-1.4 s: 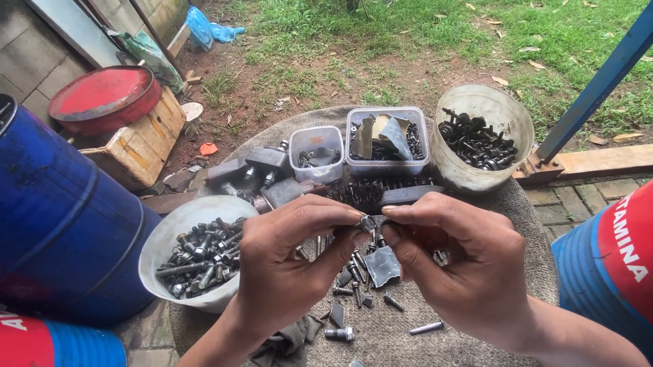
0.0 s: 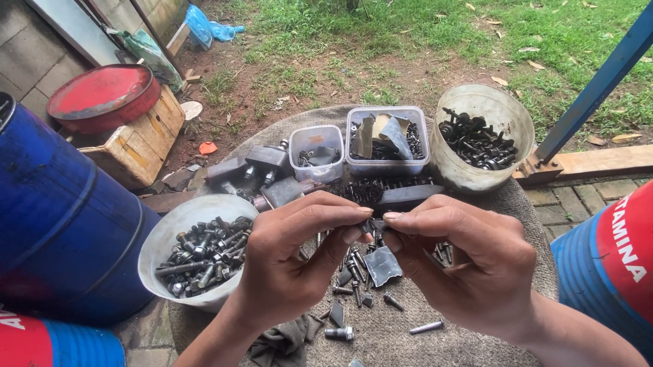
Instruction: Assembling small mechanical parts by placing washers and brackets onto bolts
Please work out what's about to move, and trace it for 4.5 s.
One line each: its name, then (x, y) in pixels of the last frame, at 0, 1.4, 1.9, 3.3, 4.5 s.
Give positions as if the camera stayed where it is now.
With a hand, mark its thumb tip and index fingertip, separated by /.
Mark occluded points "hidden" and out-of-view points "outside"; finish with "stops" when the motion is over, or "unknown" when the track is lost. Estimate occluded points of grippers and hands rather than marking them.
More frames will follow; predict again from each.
small hex bolt: (367, 225) (367, 218) (368, 224) (376, 245) (377, 245)
left hand: (361, 231)/(369, 218) (360, 230)/(371, 205) (363, 232)/(367, 211) (366, 254)/(380, 233) (363, 255)/(379, 232)
right hand: (389, 238)/(390, 222) (391, 227)/(390, 212) (392, 226)/(394, 216) (392, 251)/(402, 237) (394, 247)/(399, 234)

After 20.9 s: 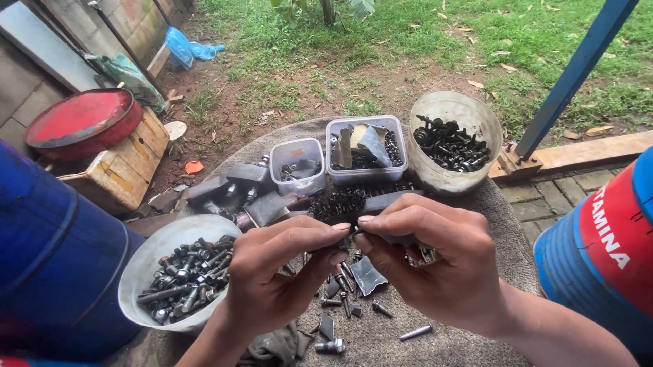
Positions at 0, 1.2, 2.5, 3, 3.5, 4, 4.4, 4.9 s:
flat metal blade strip: (397, 239) (396, 240) (388, 249) hidden hidden hidden hidden hidden
left hand: (341, 255)/(343, 233) (340, 251)/(344, 235) (343, 252)/(337, 248) stops
right hand: (358, 242)/(363, 228) (359, 241)/(364, 229) (355, 244)/(359, 237) (356, 242)/(359, 236) (355, 245)/(360, 239) stops

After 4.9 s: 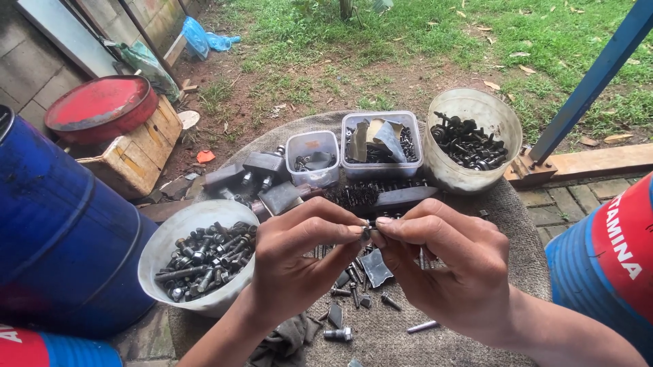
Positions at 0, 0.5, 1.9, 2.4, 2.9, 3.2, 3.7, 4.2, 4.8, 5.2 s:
small hex bolt: (366, 231) (366, 231) (354, 218) (355, 216) (355, 215) (357, 219) (361, 226) (364, 235) (360, 254) (352, 235)
flat metal blade strip: hidden hidden (408, 227) (400, 260) (403, 266) (403, 262) (405, 265) (375, 234) (378, 265) (380, 235)
left hand: (364, 239)/(360, 237) (364, 240)/(359, 235) (353, 222)/(348, 221) (347, 226)/(352, 221) (350, 224)/(353, 220) (353, 225)/(354, 220) (357, 235)/(357, 219) (350, 245)/(364, 220) (345, 256)/(362, 252) (344, 242)/(362, 229)
right hand: (380, 234)/(385, 231) (380, 236)/(385, 232) (378, 225)/(374, 211) (371, 236)/(371, 223) (370, 228)/(371, 218) (373, 231)/(376, 216) (378, 236)/(380, 220) (376, 243)/(381, 229) (377, 264)/(381, 246) (391, 237)/(383, 220)

